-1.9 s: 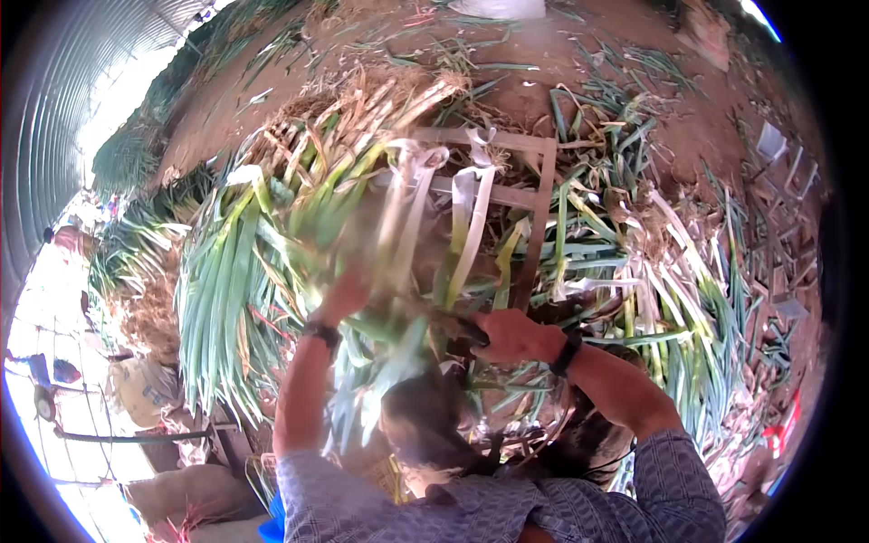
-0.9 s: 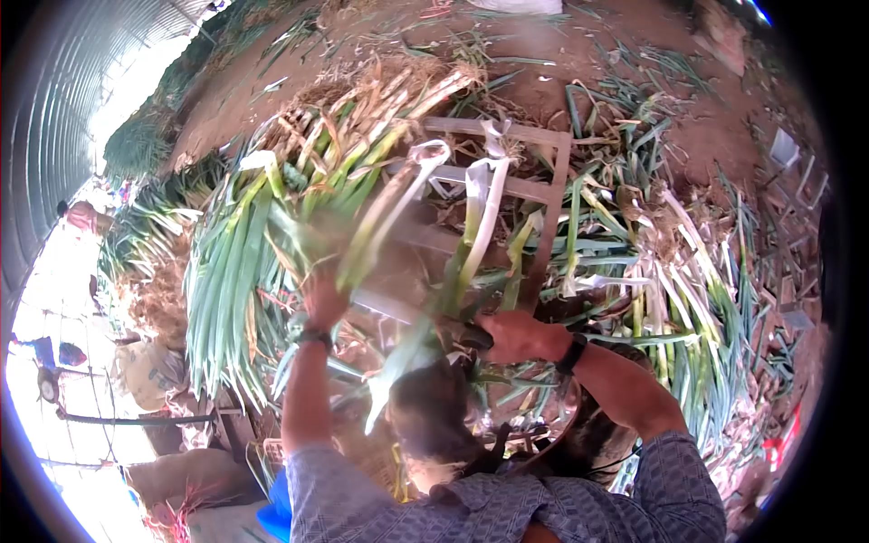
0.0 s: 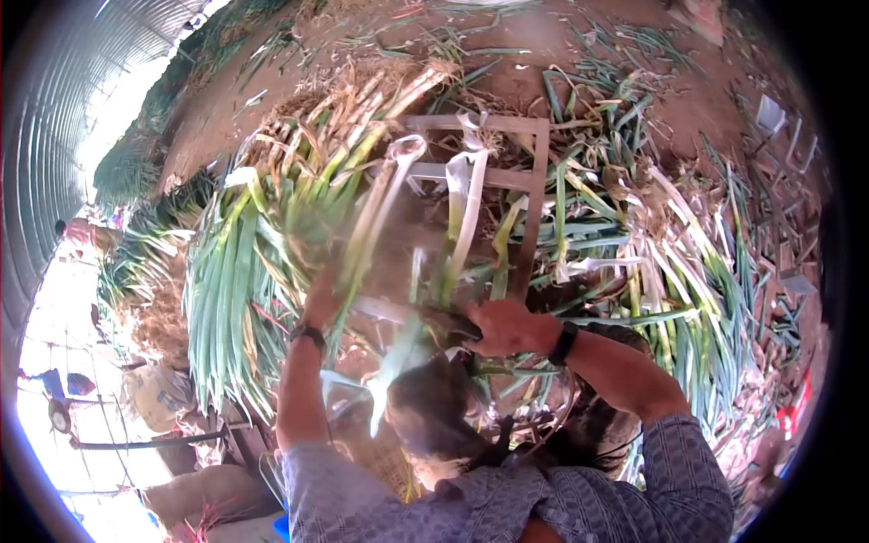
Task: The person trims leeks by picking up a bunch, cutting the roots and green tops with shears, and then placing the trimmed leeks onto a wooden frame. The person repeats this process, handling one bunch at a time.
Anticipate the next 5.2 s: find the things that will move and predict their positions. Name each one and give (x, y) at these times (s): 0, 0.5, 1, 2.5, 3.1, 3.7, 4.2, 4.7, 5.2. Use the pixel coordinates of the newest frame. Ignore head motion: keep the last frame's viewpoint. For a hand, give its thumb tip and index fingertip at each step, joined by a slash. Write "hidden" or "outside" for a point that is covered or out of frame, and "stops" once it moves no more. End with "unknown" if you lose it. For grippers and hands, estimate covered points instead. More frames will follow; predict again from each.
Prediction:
air blow gun with hose: (454, 323) (450, 322) (456, 310) (449, 252) (429, 292) (457, 268) (487, 267) (522, 253) (544, 266)
small bunch of peeled leeks: (357, 261) (377, 254) (391, 267) (393, 269) (355, 277) (397, 258) (366, 279) (389, 258) (429, 253)
left hand: (346, 291)/(332, 270) (359, 269)/(363, 263) (370, 274)/(366, 264) (398, 322)/(386, 314) (360, 314)/(360, 298) (400, 260)/(405, 260) (350, 280)/(367, 296) (390, 239)/(385, 257) (448, 237)/(443, 241)
right hand: (469, 344)/(470, 318) (476, 345)/(475, 322) (477, 332)/(478, 310) (462, 280)/(470, 269) (446, 317)/(453, 299) (469, 302)/(476, 288) (499, 286)/(501, 275) (529, 279)/(536, 268) (550, 282)/(555, 276)

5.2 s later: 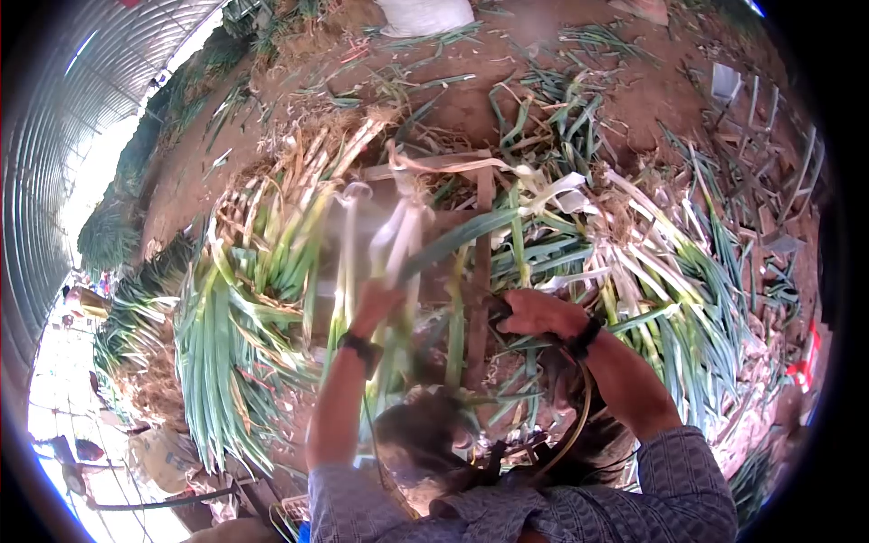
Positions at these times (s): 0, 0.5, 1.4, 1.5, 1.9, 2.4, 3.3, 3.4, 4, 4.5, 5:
air blow gun with hose: (492, 305) (459, 274) (436, 328) (434, 322) (444, 297) (425, 334) (436, 433) (437, 451) (493, 401) (501, 431) (451, 406)
small bunch of peeled leeks: (386, 305) (374, 295) (319, 269) (330, 260) (340, 282) (321, 335) (102, 218) (97, 148) (759, 339) (658, 266) (658, 266)
left hand: (401, 288)/(398, 291) (380, 284)/(385, 278) (333, 256)/(323, 256) (342, 257)/(328, 249) (349, 283)/(353, 274) (331, 340)/(340, 325) unknown
right hand: (499, 321)/(505, 312) (464, 304)/(471, 298) (451, 349)/(451, 330) (452, 345)/(453, 329) (448, 322)/(455, 300) (433, 359)/(431, 332) (463, 463)/(448, 428) (466, 480)/(450, 444) (487, 427)/(488, 429) (482, 425)/(497, 443) (444, 410)/(453, 416)

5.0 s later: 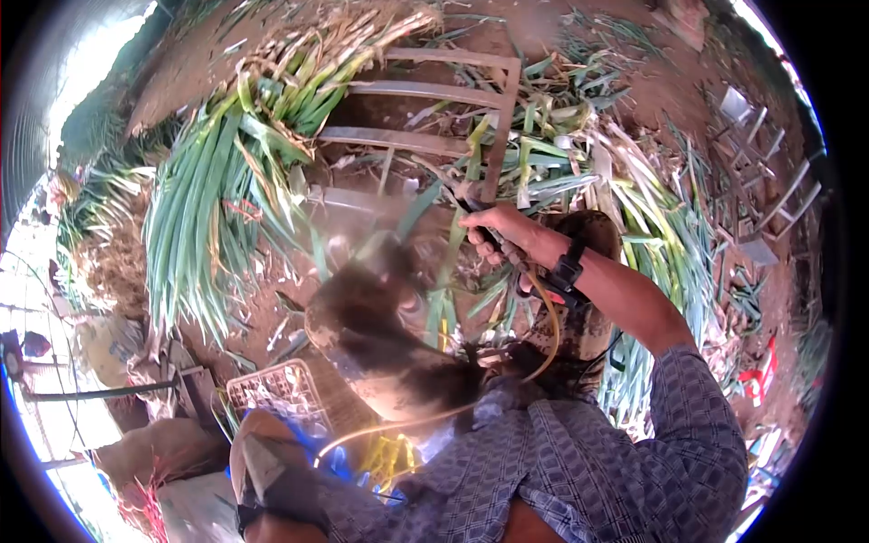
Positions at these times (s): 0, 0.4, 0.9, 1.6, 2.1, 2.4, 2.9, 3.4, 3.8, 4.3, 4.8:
air blow gun with hose: (475, 217) (466, 158) (453, 113) (410, 106) (405, 102) (385, 105) (400, 110) (383, 113) (388, 110) (393, 102) (388, 82)
large bunch of unpeeled leeks: (251, 122) (251, 122) (251, 122) (251, 122) (271, 111) (280, 120) (285, 124) (279, 129) (287, 122) (286, 132) (286, 125)
left hand: (421, 338)/(422, 328) (461, 299)/(458, 293) (448, 268)/(445, 268) (461, 282)/(456, 280) (312, 98)/(308, 84) (236, 73)/(218, 76) (240, 78)/(223, 90) (233, 91)/(222, 88) (242, 82)/(224, 92) (250, 104)/(237, 106) (325, 112)/(303, 95)
right hand: (467, 221)/(475, 231) (459, 136)/(450, 146) (457, 119)/(442, 128) (412, 124)/(418, 126) (398, 117)/(402, 121) (382, 120)/(386, 123) (394, 123)/(394, 122) (374, 125)/(377, 129) (384, 122)/(388, 121) (386, 112)/(385, 113) (391, 106)/(392, 109)

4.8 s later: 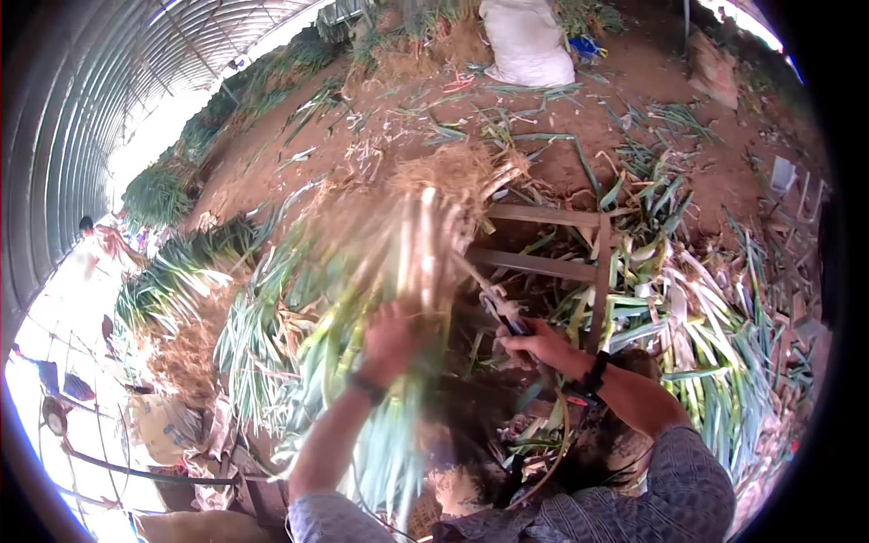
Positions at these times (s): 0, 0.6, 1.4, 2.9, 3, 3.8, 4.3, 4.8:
air blow gun with hose: (502, 310) (537, 354) (526, 357) (536, 328) (537, 308) (507, 369) (509, 348) (511, 341)
large bunch of unpeeled leeks: (380, 305) (410, 332) (406, 319) (394, 306) stops
single leek: hidden hidden hidden hidden hidden (410, 299) (439, 309) (452, 367)
left hand: (435, 331)/(408, 304) (462, 372)/(461, 337) (440, 363)/(435, 339) (459, 349)/(456, 345) (458, 351)/(455, 344) (423, 320)/(420, 307) (444, 330)/(450, 331) (452, 397)/(460, 389)
right hand: (506, 341)/(506, 340) (557, 378)/(556, 362) (551, 368)/(554, 351) (538, 355)/(551, 344) (535, 337)/(549, 330) (527, 393)/(532, 370) (523, 372)/(530, 352) (524, 366)/(532, 347)

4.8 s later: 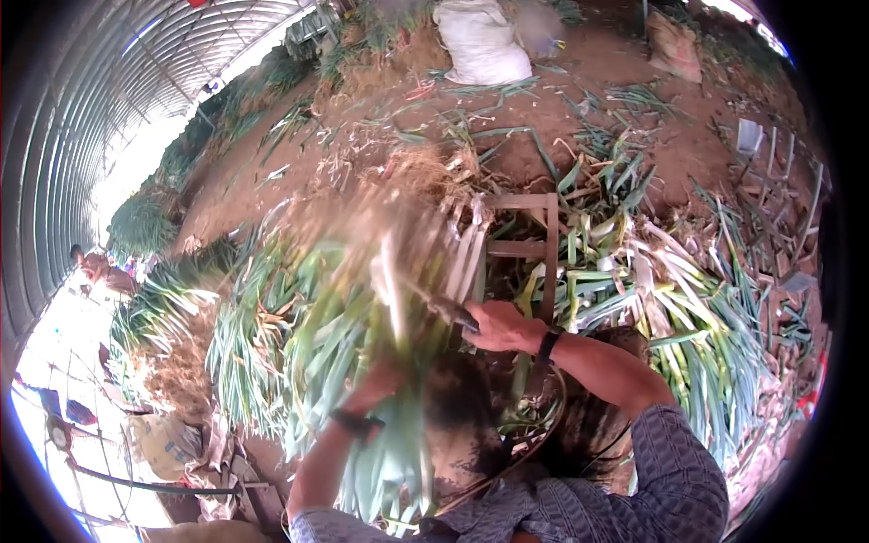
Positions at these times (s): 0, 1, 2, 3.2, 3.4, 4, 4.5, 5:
air blow gun with hose: (452, 312) (478, 294) (467, 288) (487, 282) (495, 319) (523, 338) (528, 336) (527, 355)
single leek: (402, 342) (419, 340) (418, 338) (455, 306) (462, 314) (495, 334) (484, 329) (484, 329)
left hand: (404, 370)/(413, 363) (421, 361)/(415, 362) (427, 363)/(424, 360) (443, 328)/(446, 313) (450, 336)/(451, 319) (479, 365)/(481, 356) (450, 367)/(445, 348) (456, 367)/(459, 359)
right hand: (466, 335)/(474, 317) (489, 323)/(498, 307) (481, 318)/(488, 306) (497, 316)/(500, 299) (514, 334)/(518, 328) (537, 361)/(540, 350) (547, 365)/(548, 355) (544, 371)/(535, 362)

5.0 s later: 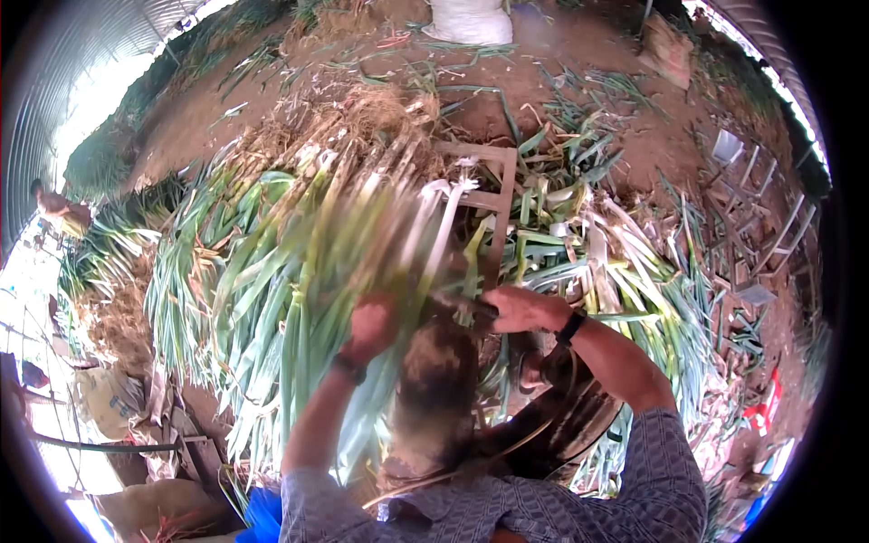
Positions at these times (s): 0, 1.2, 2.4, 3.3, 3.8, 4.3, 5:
air blow gun with hose: (470, 305) (466, 303) (466, 241) (489, 242) (476, 241) (471, 260) (482, 279)
single leek: (398, 278) (396, 274) (402, 278) (408, 265) (405, 262) (400, 257) (395, 259)
left hand: (392, 312)/(395, 304) (399, 267)/(394, 267) (400, 314)/(389, 310) (421, 256)/(411, 247) (411, 274)/(402, 271) (405, 262)/(393, 257) (415, 272)/(395, 241)
right hand: (487, 325)/(478, 314) (483, 325)/(486, 302) (481, 264)/(485, 254) (508, 263)/(506, 258) (492, 268)/(497, 259) (493, 285)/(496, 274) (501, 303)/(507, 295)

